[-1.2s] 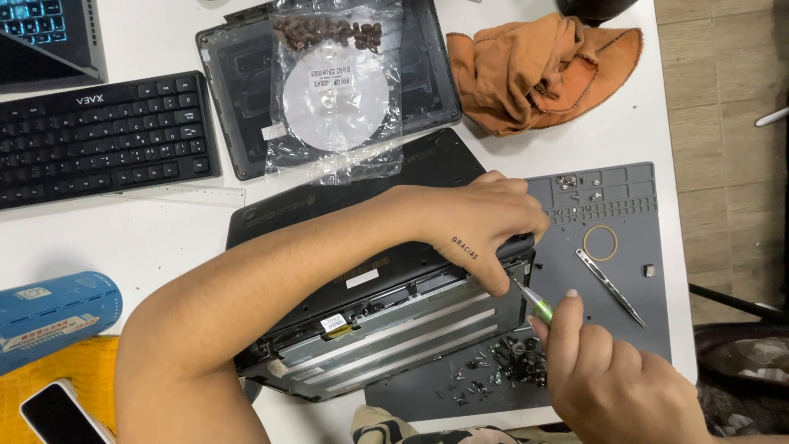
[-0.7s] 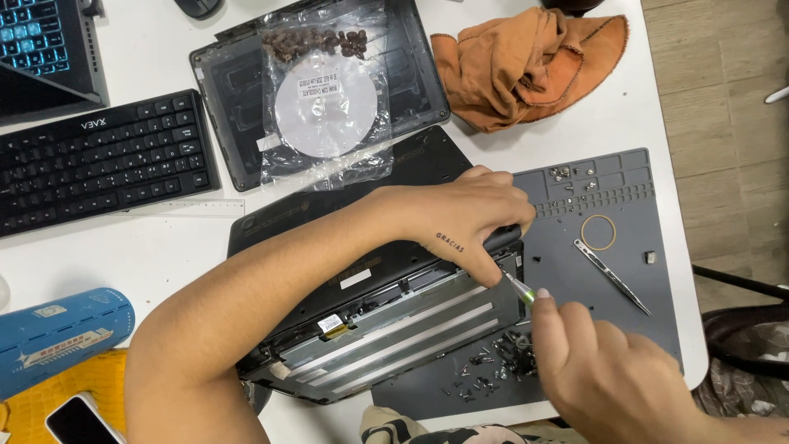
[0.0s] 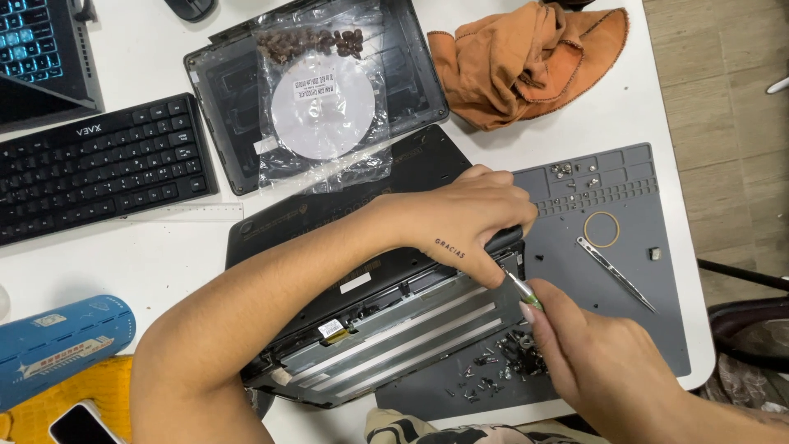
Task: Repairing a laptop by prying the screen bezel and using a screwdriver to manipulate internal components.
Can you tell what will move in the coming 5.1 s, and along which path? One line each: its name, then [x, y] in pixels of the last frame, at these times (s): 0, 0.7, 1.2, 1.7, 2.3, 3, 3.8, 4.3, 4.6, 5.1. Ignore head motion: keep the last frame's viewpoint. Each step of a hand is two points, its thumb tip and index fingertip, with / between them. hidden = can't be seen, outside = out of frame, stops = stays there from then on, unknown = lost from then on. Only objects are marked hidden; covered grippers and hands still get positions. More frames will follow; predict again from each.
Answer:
black partly disassembled laptop: [380, 291] [378, 292] [375, 290] [382, 285] [393, 287] [400, 299] [391, 323] [377, 320] [361, 321] [374, 345]
green-handled screwdriver: [530, 297] [528, 300] [521, 293] [522, 293] [592, 285] [532, 268] [536, 268] [536, 251] [532, 253] [570, 266]
left hand: [494, 279]/[502, 242] [489, 275]/[498, 242] [486, 272]/[495, 238] [493, 276]/[496, 239] [492, 290]/[503, 241] [531, 246]/[506, 260] [588, 281]/[561, 248] [305, 393]/[236, 342] [274, 374]/[195, 342] [269, 420]/[196, 410]
right hand: [536, 321]/[528, 290] [545, 324]/[545, 291] [522, 310]/[538, 281] [533, 315]/[518, 298] [537, 306]/[570, 301] [494, 296]/[508, 285] [491, 287]/[503, 273] [489, 270]/[501, 255] [486, 271]/[507, 257] [515, 282]/[544, 273]

